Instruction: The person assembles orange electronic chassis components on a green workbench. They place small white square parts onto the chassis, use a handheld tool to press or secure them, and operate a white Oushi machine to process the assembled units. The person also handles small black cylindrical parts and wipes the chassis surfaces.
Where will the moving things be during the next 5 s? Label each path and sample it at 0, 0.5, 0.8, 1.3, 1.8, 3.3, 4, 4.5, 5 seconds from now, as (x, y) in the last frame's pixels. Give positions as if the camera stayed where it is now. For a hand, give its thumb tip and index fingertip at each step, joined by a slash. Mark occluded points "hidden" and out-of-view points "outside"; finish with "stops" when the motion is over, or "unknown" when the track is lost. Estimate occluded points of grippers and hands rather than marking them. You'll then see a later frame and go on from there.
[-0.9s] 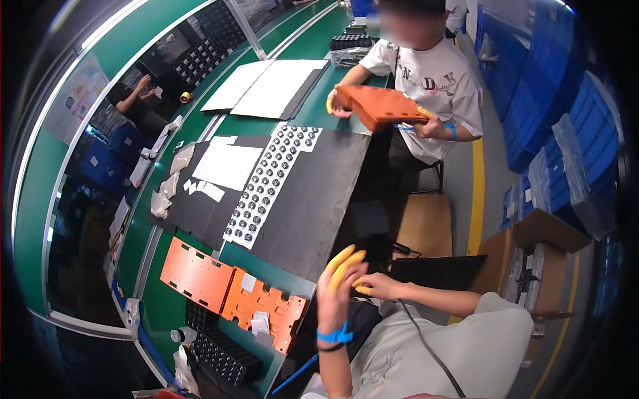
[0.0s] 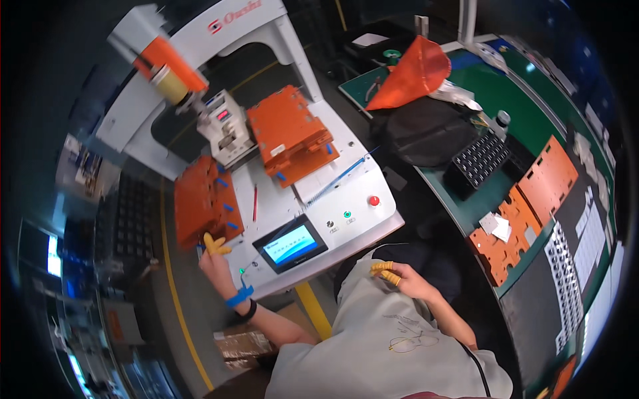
stack of white square plates: (497, 227) (497, 227) (497, 227) (497, 227) (497, 227) (497, 227) (473, 222) (463, 217) (484, 225)
left hand: (207, 237)/(221, 241) (188, 221)/(207, 230) (189, 220)/(205, 228) (193, 225)/(209, 227) (258, 253)/(243, 262) (463, 226)/(477, 215) (464, 227)/(475, 218) (463, 225)/(469, 211) (478, 202)/(497, 224)
right hand: (383, 274)/(375, 269) (402, 260)/(394, 257) (429, 251)/(420, 247) (429, 250)/(419, 249) (420, 252)/(411, 251) (483, 267)/(483, 263) (492, 241)/(497, 232) (487, 246)/(496, 238) (482, 231)/(494, 222)

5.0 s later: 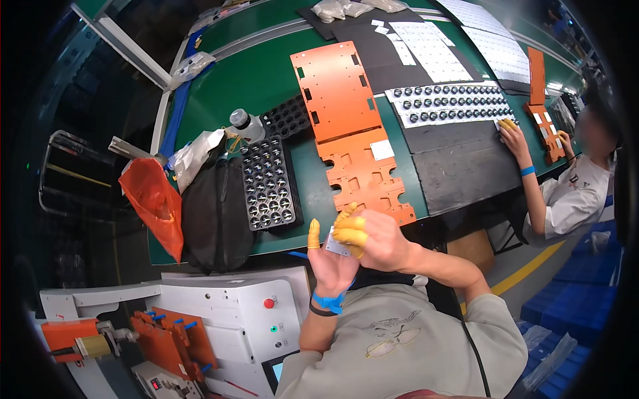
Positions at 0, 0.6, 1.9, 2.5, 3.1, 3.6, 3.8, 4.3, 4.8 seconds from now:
stack of white square plates: (338, 242) (317, 263) (310, 258) (320, 256) (335, 248) (355, 231) (369, 224) (349, 223) (361, 225)
white square plate: hidden hidden hidden hidden hidden hidden (375, 216) (399, 171) (387, 177)
small black cylindrical part: hidden hidden hidden (330, 243) (346, 238) hidden hidden hidden hidden
left hand: (311, 223)/(347, 208) (301, 241)/(313, 229) (307, 264)/(311, 231) (326, 253)/(325, 227) (364, 251)/(338, 219) (377, 229)/(356, 206) (380, 223)/(372, 201) (360, 209)/(355, 201) (371, 213)/(369, 209)
right hand: (345, 243)/(340, 232) (322, 279)/(318, 257) (244, 182)/(242, 169) (339, 248)/(331, 234) (352, 245)/(349, 230) (371, 223)/(366, 220) (380, 221)/(377, 218) (405, 171)/(411, 175) (390, 176)/(405, 184)

